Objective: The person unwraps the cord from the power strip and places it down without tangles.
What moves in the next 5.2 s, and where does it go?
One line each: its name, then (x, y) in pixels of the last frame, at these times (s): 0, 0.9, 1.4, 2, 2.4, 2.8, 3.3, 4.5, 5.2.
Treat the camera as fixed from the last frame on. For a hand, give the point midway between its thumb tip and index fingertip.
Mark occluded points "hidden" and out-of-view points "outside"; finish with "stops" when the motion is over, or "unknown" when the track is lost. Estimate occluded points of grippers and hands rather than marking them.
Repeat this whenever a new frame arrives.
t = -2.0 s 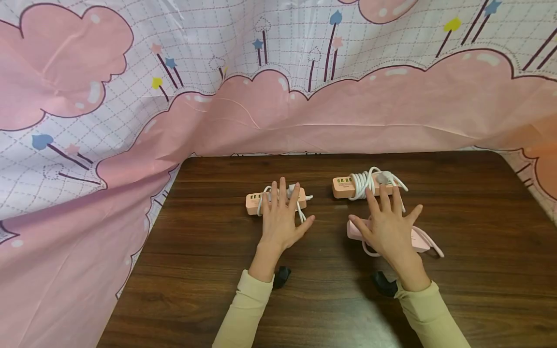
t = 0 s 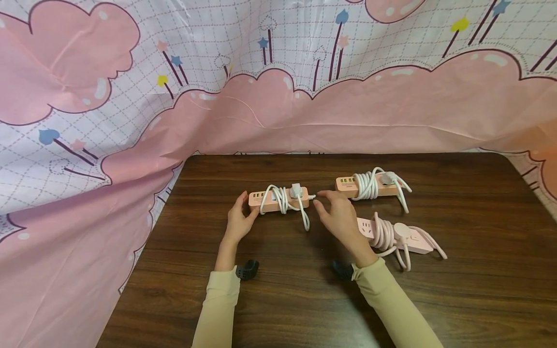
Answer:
peach power strip with white cord: (279, 199) (279, 200) (279, 201) (285, 198) (300, 198) (319, 203) (338, 211) (345, 215) (341, 213)
left hand: (257, 199) (264, 200) (267, 205) (271, 203) (282, 202) (298, 206) (314, 212) stops
right hand: (319, 197) (317, 199) (319, 199) (330, 197) (346, 193) (362, 191) (371, 197) (371, 209) (365, 205)

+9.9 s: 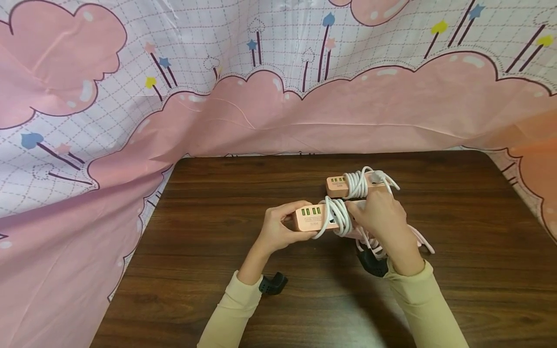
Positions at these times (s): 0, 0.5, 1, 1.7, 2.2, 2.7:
peach power strip with white cord: (336, 216) (334, 211) (326, 203) (315, 196) (311, 193) (302, 185)
left hand: (315, 218) (315, 215) (308, 208) (293, 203) (291, 200) (282, 194)
right hand: (359, 194) (361, 202) (360, 188) (383, 183) (414, 187) (403, 179)

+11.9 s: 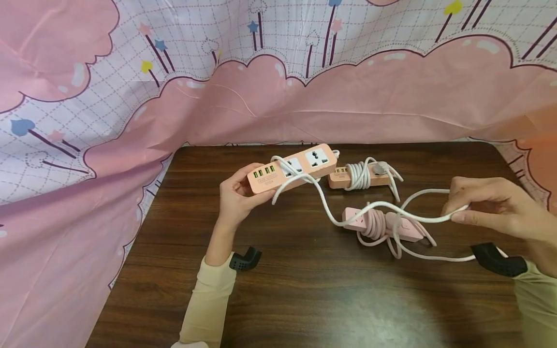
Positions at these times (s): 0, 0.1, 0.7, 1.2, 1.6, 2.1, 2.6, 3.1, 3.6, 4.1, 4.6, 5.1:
peach power strip with white cord: (292, 170) (288, 167) (290, 165) (291, 164) (296, 165) (299, 168) (301, 170) (300, 171) (304, 177) (278, 169) (230, 159) (241, 170)
left hand: (271, 179) (269, 177) (267, 175) (268, 174) (271, 175) (274, 177) (277, 179) (276, 179) (277, 183) (256, 179) (217, 173) (229, 180)
right hand: (446, 214) (438, 220) (450, 226) (450, 238) (447, 235) (406, 207) (358, 190) (335, 194) (344, 175) (401, 151) (442, 147) (427, 143)

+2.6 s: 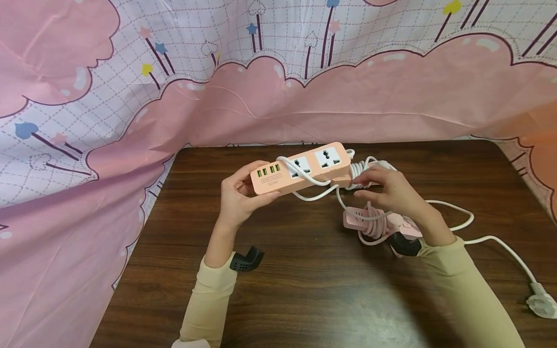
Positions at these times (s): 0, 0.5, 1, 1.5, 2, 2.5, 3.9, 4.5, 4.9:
peach power strip with white cord: (300, 170) (300, 171) (303, 177) (277, 170) (229, 160) (241, 170) (234, 177) (233, 185) (232, 186)
left hand: (276, 179) (275, 179) (276, 184) (255, 180) (217, 174) (230, 181) (231, 184) (228, 195) (226, 197)
right hand: (358, 190) (334, 194) (343, 175) (400, 151) (442, 146) (428, 142) (391, 155) (398, 160) (408, 171)

